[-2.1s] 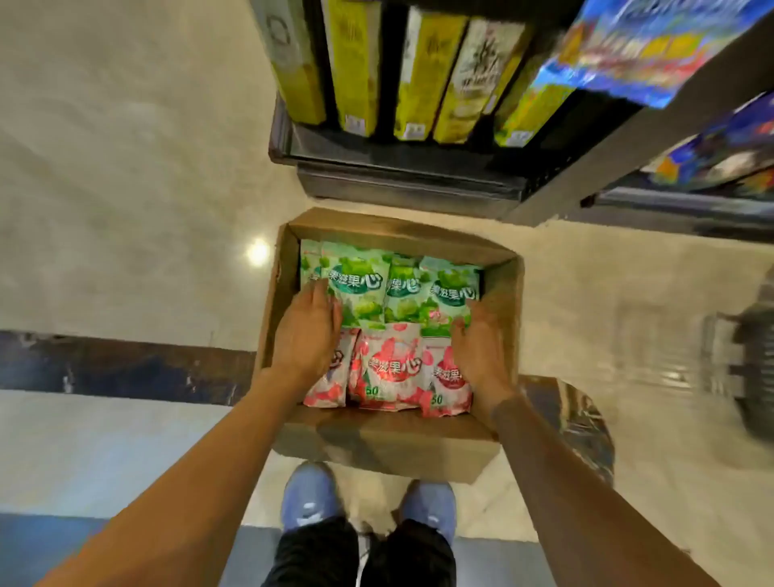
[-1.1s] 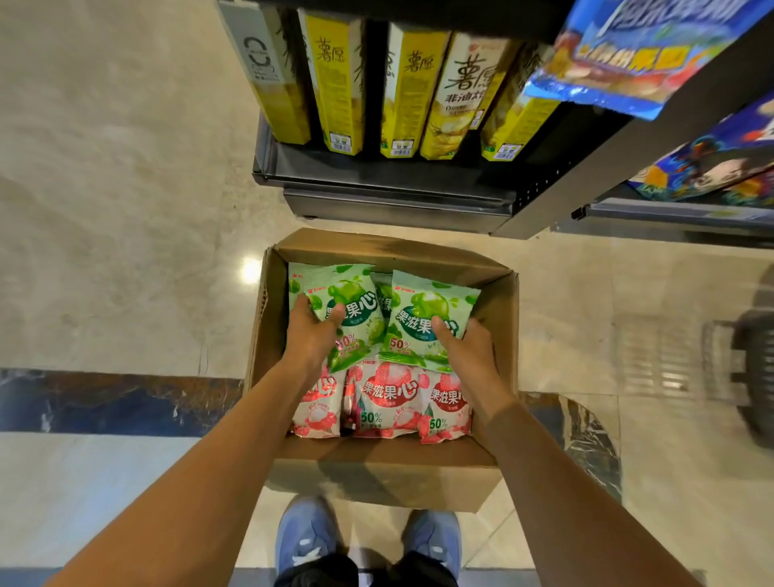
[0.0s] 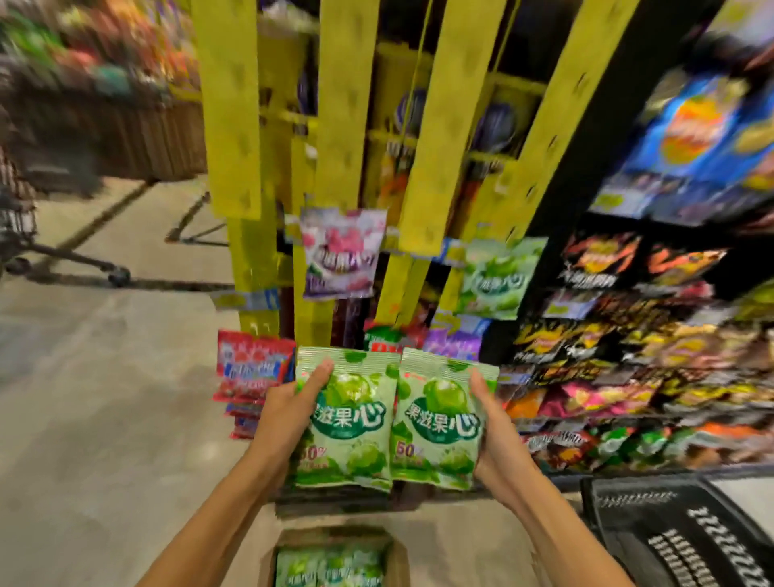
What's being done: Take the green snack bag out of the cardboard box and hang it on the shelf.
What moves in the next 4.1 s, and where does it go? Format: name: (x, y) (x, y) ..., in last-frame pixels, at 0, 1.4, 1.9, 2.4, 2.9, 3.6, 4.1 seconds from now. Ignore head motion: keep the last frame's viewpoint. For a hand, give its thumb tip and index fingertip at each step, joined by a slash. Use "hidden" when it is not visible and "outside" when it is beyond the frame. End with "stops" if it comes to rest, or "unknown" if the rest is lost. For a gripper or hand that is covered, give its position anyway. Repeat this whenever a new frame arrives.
green snack bag: (440, 419) (508, 260) (513, 261) (497, 279) stops
green snack bag: (346, 418) (433, 211) (466, 200) (528, 196) (521, 205) (516, 222) (523, 217)
left hand: (335, 361)/(350, 388) (445, 123)/(424, 184) (479, 103)/(442, 164) (536, 121)/(512, 165) (527, 137)/(507, 166) (523, 192)/(501, 184) (368, 236)/(369, 196)
right hand: (466, 375)/(431, 379) (552, 185)/(517, 241) (553, 221)/(556, 266) (595, 33)/outside (575, 43)/outside (583, 43)/outside (530, 248)/(535, 215)

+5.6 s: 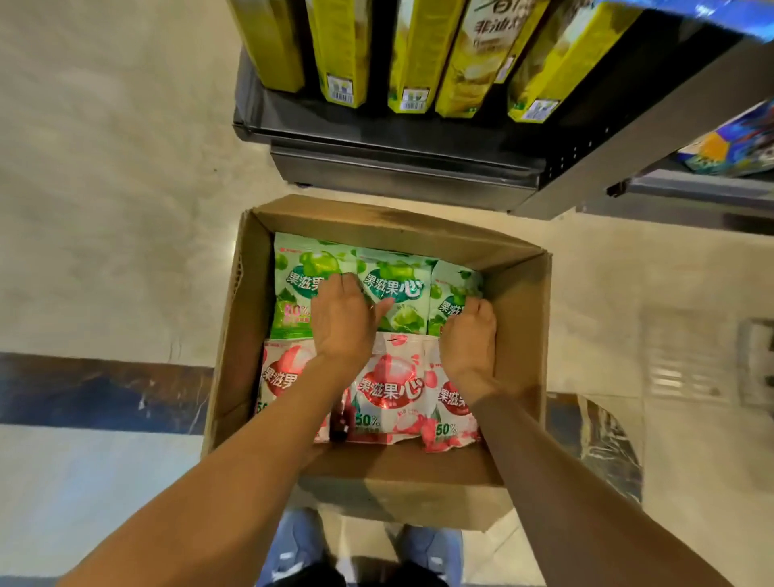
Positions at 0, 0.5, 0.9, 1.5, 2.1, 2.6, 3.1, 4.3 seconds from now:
green snack bag: (452, 297) (436, 297) (439, 303) (566, 227) hidden hidden hidden hidden
green snack bag: (393, 290) (378, 283) (379, 278) hidden hidden hidden hidden hidden
left hand: (385, 294)/(353, 285) (364, 293)/(335, 278) (375, 270)/(357, 266) (327, 114)/(349, 144) unknown
right hand: (456, 321)/(458, 311) (429, 309)/(467, 297) (426, 304)/(445, 288) (576, 175)/(537, 184) unknown

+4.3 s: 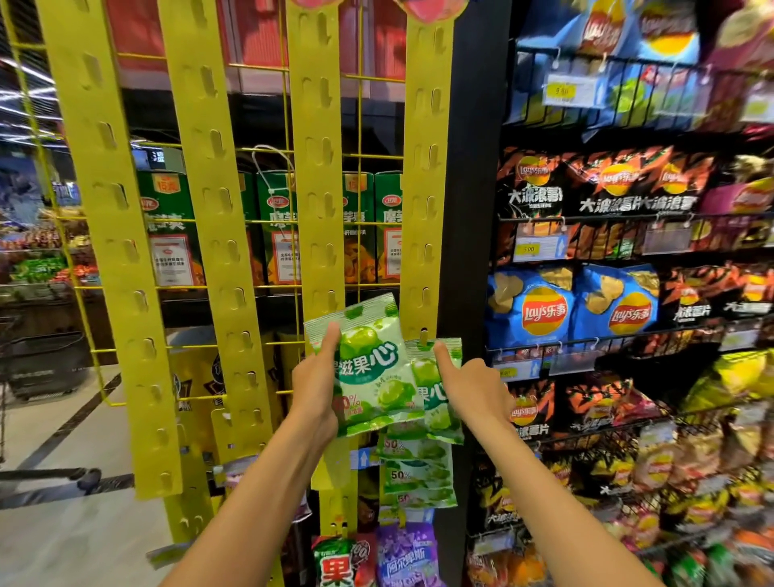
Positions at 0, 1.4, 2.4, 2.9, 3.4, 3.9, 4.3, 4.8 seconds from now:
green snack bag: (433, 390) (417, 422) stops
green snack bag: (364, 364) (428, 349) (428, 380) stops
left hand: (343, 323)/(358, 343) (423, 336)/(406, 333) outside outside outside outside outside outside
right hand: (442, 341)/(460, 382) (430, 256)/(415, 213) outside/(414, 564) outside outside outside outside outside

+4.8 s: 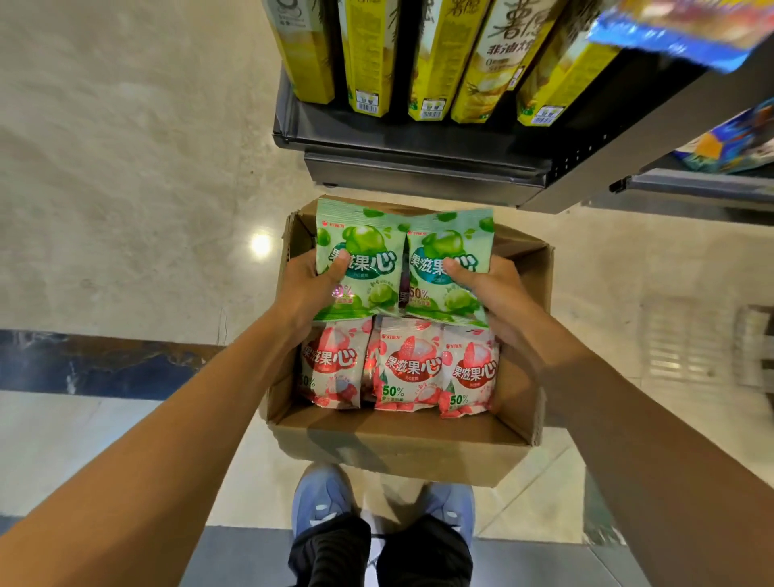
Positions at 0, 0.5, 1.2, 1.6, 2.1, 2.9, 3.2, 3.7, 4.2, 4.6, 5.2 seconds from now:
green snack bag: (449, 266) (623, 128) hidden hidden hidden hidden hidden hidden hidden hidden hidden
left hand: (346, 255)/(353, 254) outside/(357, 60) unknown
right hand: (440, 264)/(441, 252) outside/(588, 92) unknown

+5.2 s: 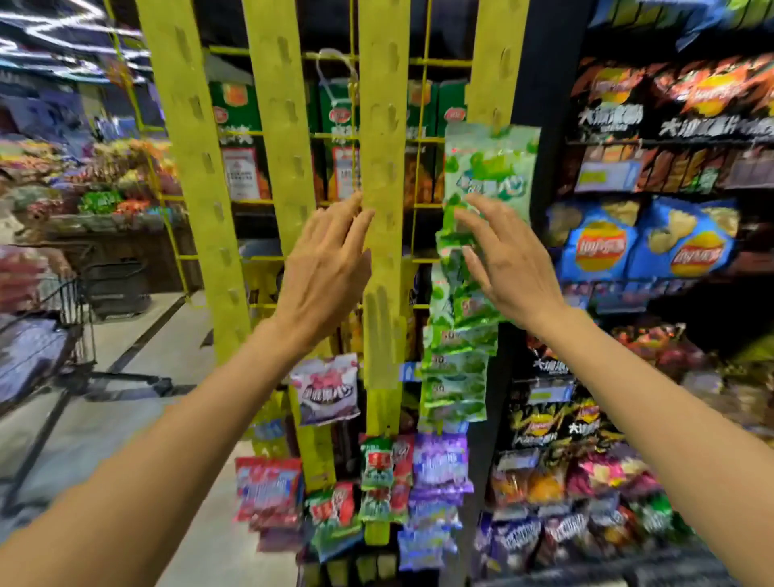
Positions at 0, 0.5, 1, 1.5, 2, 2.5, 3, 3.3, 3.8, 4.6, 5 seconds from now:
green snack bag: outside outside outside outside outside outside outside outside outside outside (413, 549)
green snack bag: hidden hidden hidden hidden hidden outside outside outside outside outside (346, 561)
left hand: (361, 249)/(363, 214) (321, 488)/(326, 462) outside outside outside outside outside outside outside outside (347, 548)/(338, 519)
right hand: (467, 242)/(464, 210) (437, 474)/(436, 449) outside outside outside outside outside outside outside outside (409, 537)/(403, 535)

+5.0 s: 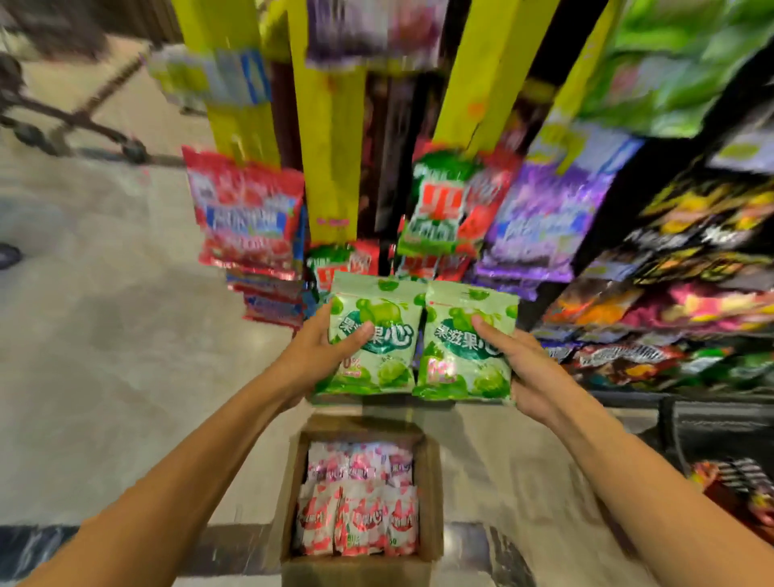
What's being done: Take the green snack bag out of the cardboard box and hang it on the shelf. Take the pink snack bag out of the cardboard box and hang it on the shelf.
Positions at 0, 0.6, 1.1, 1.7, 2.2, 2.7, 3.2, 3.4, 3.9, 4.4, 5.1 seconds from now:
green snack bag: (467, 341) outside hidden hidden hidden hidden hidden hidden hidden hidden hidden

